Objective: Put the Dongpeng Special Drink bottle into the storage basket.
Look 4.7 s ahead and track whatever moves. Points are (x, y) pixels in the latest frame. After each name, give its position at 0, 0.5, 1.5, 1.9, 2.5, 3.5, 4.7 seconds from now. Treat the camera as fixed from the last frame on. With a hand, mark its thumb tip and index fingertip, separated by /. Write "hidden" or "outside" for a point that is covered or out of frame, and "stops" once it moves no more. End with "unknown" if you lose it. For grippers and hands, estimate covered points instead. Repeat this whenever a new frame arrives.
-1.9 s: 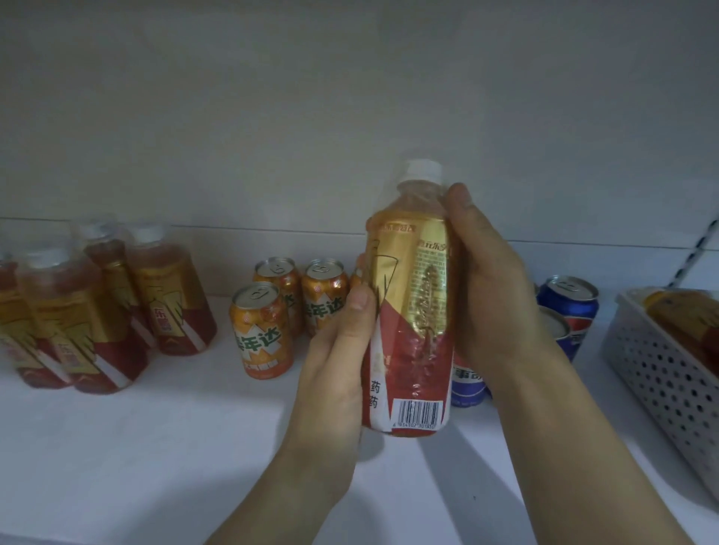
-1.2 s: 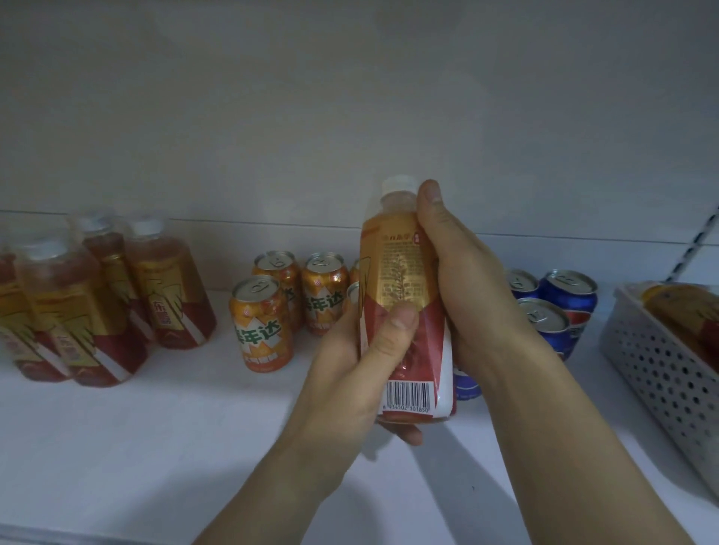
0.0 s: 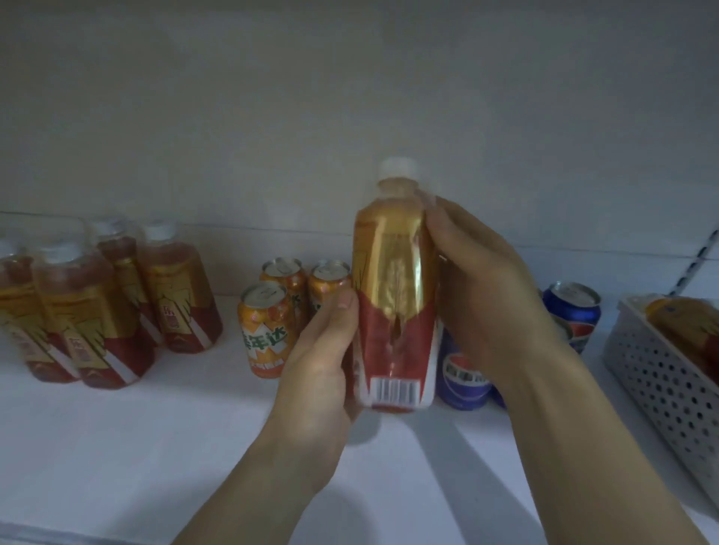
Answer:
gold and red Dongpeng drink bottle: (395, 292) (376, 290) (407, 289) (411, 291) (561, 280) outside outside
left hand: (353, 298)/(389, 285) (320, 277)/(365, 258) (386, 307)/(420, 274) (378, 301)/(419, 286) (565, 300)/(548, 268) outside outside
right hand: (422, 217)/(400, 206) (404, 260)/(390, 183) (441, 217)/(413, 189) (441, 204)/(419, 189) (524, 405)/(608, 263) outside outside

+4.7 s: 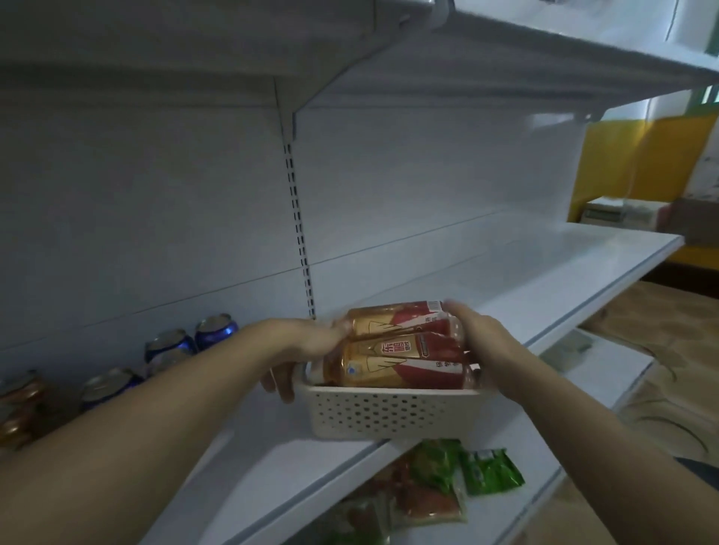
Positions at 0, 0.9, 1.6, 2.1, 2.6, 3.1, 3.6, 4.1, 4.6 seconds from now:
left hand: (348, 317)/(312, 352) (354, 301)/(347, 329) outside unknown
right hand: (440, 308)/(435, 341) (446, 308)/(490, 331) unknown

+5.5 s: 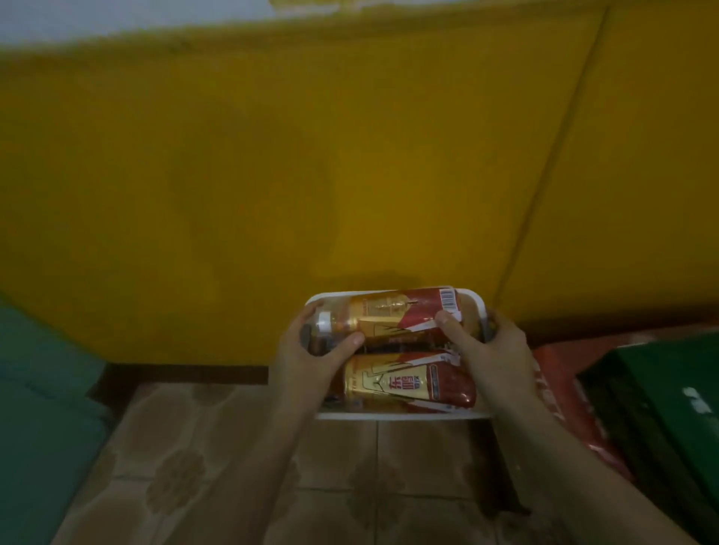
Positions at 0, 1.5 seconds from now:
gold and red Dongpeng drink bottle: (391, 315) (400, 385)
white perforated plastic storage basket: (397, 356) (404, 406)
left hand: (361, 337)/(330, 302) (391, 394)/(372, 386)
right hand: (439, 317)/(453, 314) (416, 392)/(435, 384)

